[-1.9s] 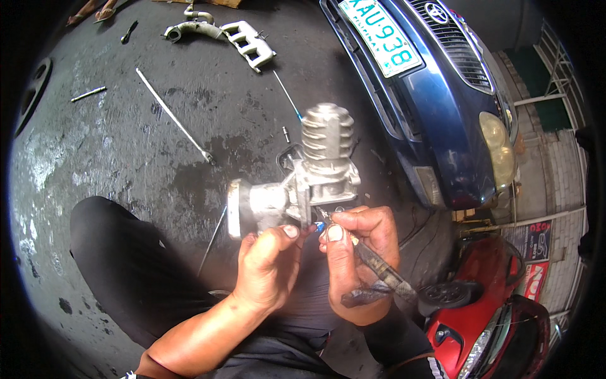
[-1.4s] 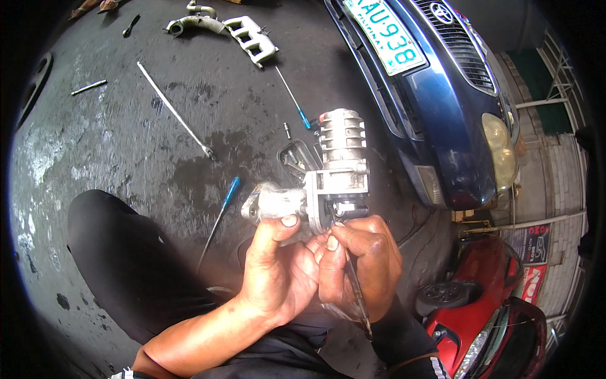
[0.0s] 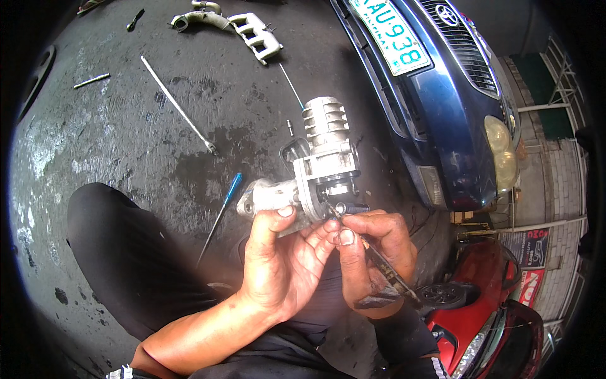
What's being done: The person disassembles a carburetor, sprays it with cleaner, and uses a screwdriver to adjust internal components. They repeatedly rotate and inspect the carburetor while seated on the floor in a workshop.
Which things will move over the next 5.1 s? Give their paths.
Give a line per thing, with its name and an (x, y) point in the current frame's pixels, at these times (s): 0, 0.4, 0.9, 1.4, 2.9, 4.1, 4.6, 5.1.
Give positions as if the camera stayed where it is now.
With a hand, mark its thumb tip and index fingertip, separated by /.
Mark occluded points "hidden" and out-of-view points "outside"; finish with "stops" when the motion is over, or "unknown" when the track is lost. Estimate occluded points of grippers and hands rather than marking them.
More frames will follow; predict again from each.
silver metal carburetor with finned housing: (311, 180) (316, 181) (306, 178) (305, 177) (299, 173) (298, 180) (299, 176) (307, 181)
thin dark screwdriver-like blade tool: (379, 259) (361, 277) (360, 274) (369, 261) (352, 263) (344, 270) (351, 261) (334, 266)
left hand: (280, 208)/(313, 193) (288, 217)/(319, 196) (283, 214)/(312, 189) (277, 209)/(313, 190) (273, 201)/(308, 188) (274, 211)/(304, 193) (278, 207)/(300, 189) (284, 204)/(317, 198)
right hand: (343, 237)/(348, 223) (335, 246)/(340, 226) (333, 243)/(336, 223) (336, 237)/(340, 219) (324, 239)/(328, 218) (320, 243)/(321, 222) (320, 236)/(325, 211) (314, 241)/(319, 212)

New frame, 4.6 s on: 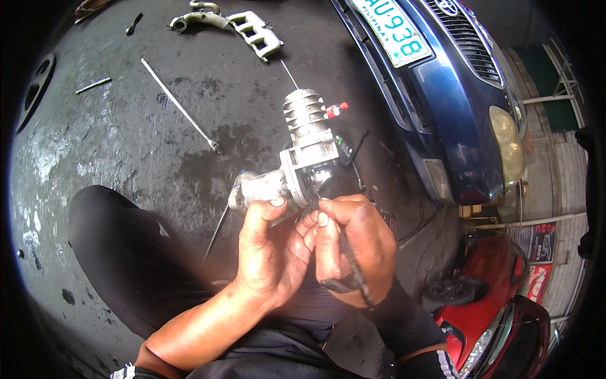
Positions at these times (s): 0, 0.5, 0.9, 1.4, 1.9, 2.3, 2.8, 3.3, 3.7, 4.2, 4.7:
silver metal carburetor with finned housing: (297, 171) (305, 175) (300, 173) (305, 173) (308, 175) (306, 173) (305, 172) (309, 175) (310, 176) (273, 205) (260, 216)
thin dark screwdriver-like blade tool: (350, 256) (334, 261) (342, 259) (374, 241) (363, 255) (370, 252) (368, 250) (377, 253) (385, 255) (401, 281) (396, 208)
left hand: (275, 201)/(300, 183) (282, 198)/(316, 192) (273, 194)/(313, 192) (273, 192)/(324, 198) (279, 200)/(325, 197) (271, 190)/(325, 200) (266, 187)/(331, 206) (271, 189)/(332, 211) (274, 189)/(338, 214) (273, 207)/(322, 239) (253, 207)/(312, 228)
right hand: (319, 231)/(322, 205) (313, 236)/(317, 206) (321, 236)/(323, 212) (339, 223)/(341, 207) (329, 235)/(335, 210) (341, 236)/(340, 216) (342, 230)/(340, 217) (346, 230)/(345, 215) (349, 230)/(348, 218) (350, 275)/(364, 260) (377, 206)/(378, 187)

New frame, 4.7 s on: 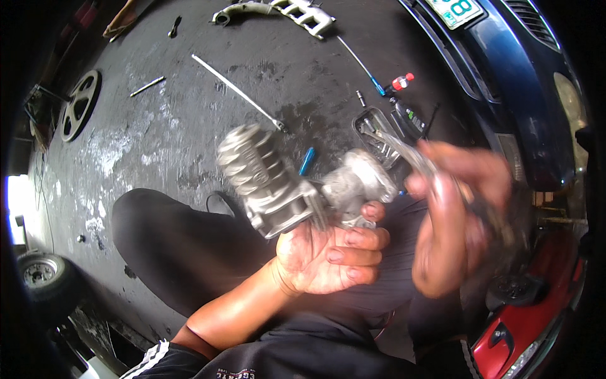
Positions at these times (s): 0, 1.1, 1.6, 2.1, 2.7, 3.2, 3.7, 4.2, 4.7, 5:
silver metal carburetor with finned housing: (305, 192) (329, 227) (329, 227) (327, 223) (323, 220) (321, 218) (316, 215) (316, 214) (313, 213) (306, 210)
thin dark screwdriver-like blade tool: (453, 186) (373, 129) (385, 254) (387, 278) (372, 301) (365, 297) (365, 292) (365, 290) (355, 291) (351, 295)
left hand: (298, 182)/(363, 207) (289, 213)/(319, 221) (284, 215)/(320, 224) (287, 215)/(316, 220) (288, 216)/(314, 218) (288, 218)/(308, 215) (284, 218)/(304, 212) (280, 213)/(306, 212) (288, 222)/(297, 207) (295, 226)/(292, 204)
right hand: (429, 181)/(431, 158) (347, 138)/(345, 132) (338, 278)/(356, 247) (362, 260)/(344, 255) (362, 270)/(328, 257) (347, 269)/(328, 250) (343, 269)/(328, 250) (341, 264)/(329, 251) (335, 260)/(326, 248) (338, 261)/(320, 251)

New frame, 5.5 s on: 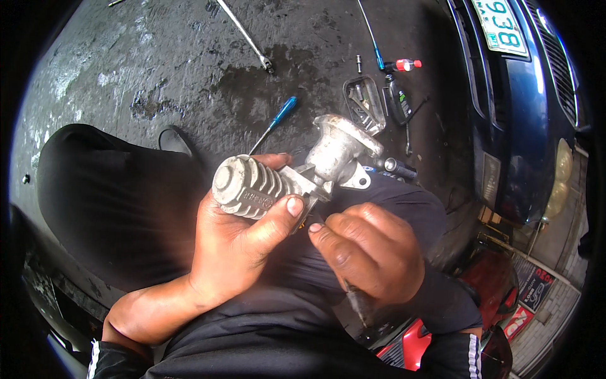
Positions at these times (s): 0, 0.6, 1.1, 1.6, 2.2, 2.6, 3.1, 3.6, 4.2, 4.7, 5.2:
silver metal carburetor with finned housing: (301, 175) (316, 182) (319, 182) (320, 183) (317, 182) (316, 179) (312, 168) stops
thin dark screwdriver-like blade tool: (347, 284) (370, 284) (374, 297) (366, 293) (364, 295) (352, 293) (357, 289) (356, 276) (349, 285) stops
left hand: (296, 197)/(283, 160) (256, 158)/(299, 177) (243, 154)/(309, 178) (245, 161)/(308, 179) (240, 159)/(311, 178) (243, 157)/(316, 179) (240, 152)/(316, 180) (243, 150)/(313, 176) (242, 153)/(310, 167) (239, 153)/(307, 166) (240, 154)/(311, 168)
right hand: (324, 242)/(315, 231) (332, 253)/(333, 235) (332, 263)/(346, 259) (328, 264)/(341, 255) (326, 266)/(338, 259) (326, 253)/(333, 259) (320, 252)/(336, 251) (316, 242)/(333, 239) (311, 248)/(323, 241) (313, 254)/(326, 244) (321, 247)/(334, 250)

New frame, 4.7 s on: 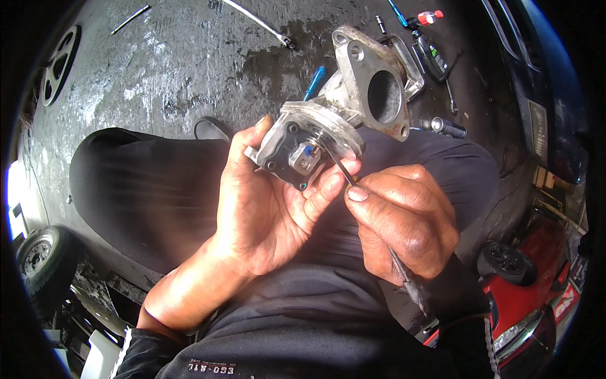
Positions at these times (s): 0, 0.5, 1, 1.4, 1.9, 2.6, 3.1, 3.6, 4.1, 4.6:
silver metal carburetor with finned housing: (329, 117) (331, 115) (331, 115) (331, 115) (319, 115) (284, 106) (251, 81) (308, 26) (322, 4) (327, 7)
thin dark screwdriver-like blade tool: (386, 242) (388, 245) (384, 248) (387, 246) (383, 243) (519, 142) hidden hidden hidden hidden
blue spray can with white top: (430, 135) (430, 135) (430, 135) (430, 135) (430, 135) (430, 135) (430, 135) (438, 74) (392, 68) (383, 77)
left hand: (254, 116)/(328, 116) (256, 117)/(332, 117) (260, 120)/(335, 123) (245, 112)/(328, 121) (230, 111)/(303, 112) (228, 106)/(266, 111) (201, 80)/(234, 80) (274, 14)/(291, 24) outside/(302, 2) outside/(311, 4)
right hand: (343, 211)/(349, 191) (352, 201)/(360, 199) (339, 211)/(347, 198) (343, 209)/(350, 193) (343, 206)/(347, 190) (512, 137)/(506, 131) (408, 159)/(435, 161) (410, 64)/(440, 39) (353, 48)/(368, 12) (345, 51)/(359, 23)

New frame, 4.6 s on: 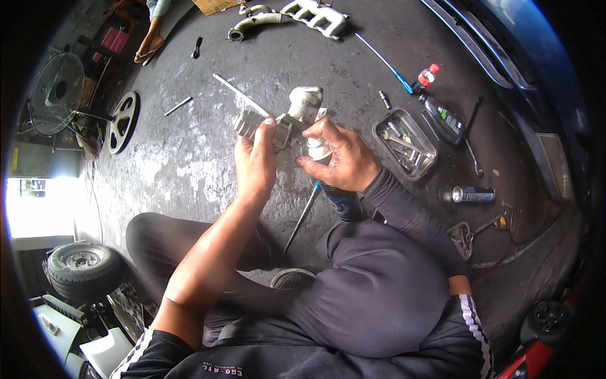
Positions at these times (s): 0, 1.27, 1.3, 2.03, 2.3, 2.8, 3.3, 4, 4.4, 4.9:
silver metal carburetor with finned housing: (284, 123) (297, 158) (297, 161) (239, 237) (263, 226) (268, 243) (283, 245) (262, 212) (259, 216) (267, 211)
blue spray can with white top: (334, 180) (424, 211) (425, 213) hidden hidden hidden hidden (316, 201) (316, 201) (344, 207)
left hand: (266, 121)/(274, 122) (254, 149)/(291, 156) (252, 152)/(292, 161) (220, 215)/(274, 236) (223, 223)/(286, 230) (241, 281)/(269, 234) (241, 263)/(281, 237) (213, 220)/(274, 204) (212, 212)/(272, 213) (220, 205)/(277, 213)
right hand: (301, 161)/(308, 133) (422, 200)/(450, 188) (423, 207)/(451, 196) (229, 281)/(193, 148) (228, 249)/(234, 149) (246, 230)/(261, 179) (263, 219)/(291, 188) (512, 159)/(520, 140) (447, 261)/(466, 261) (434, 238)/(456, 237)

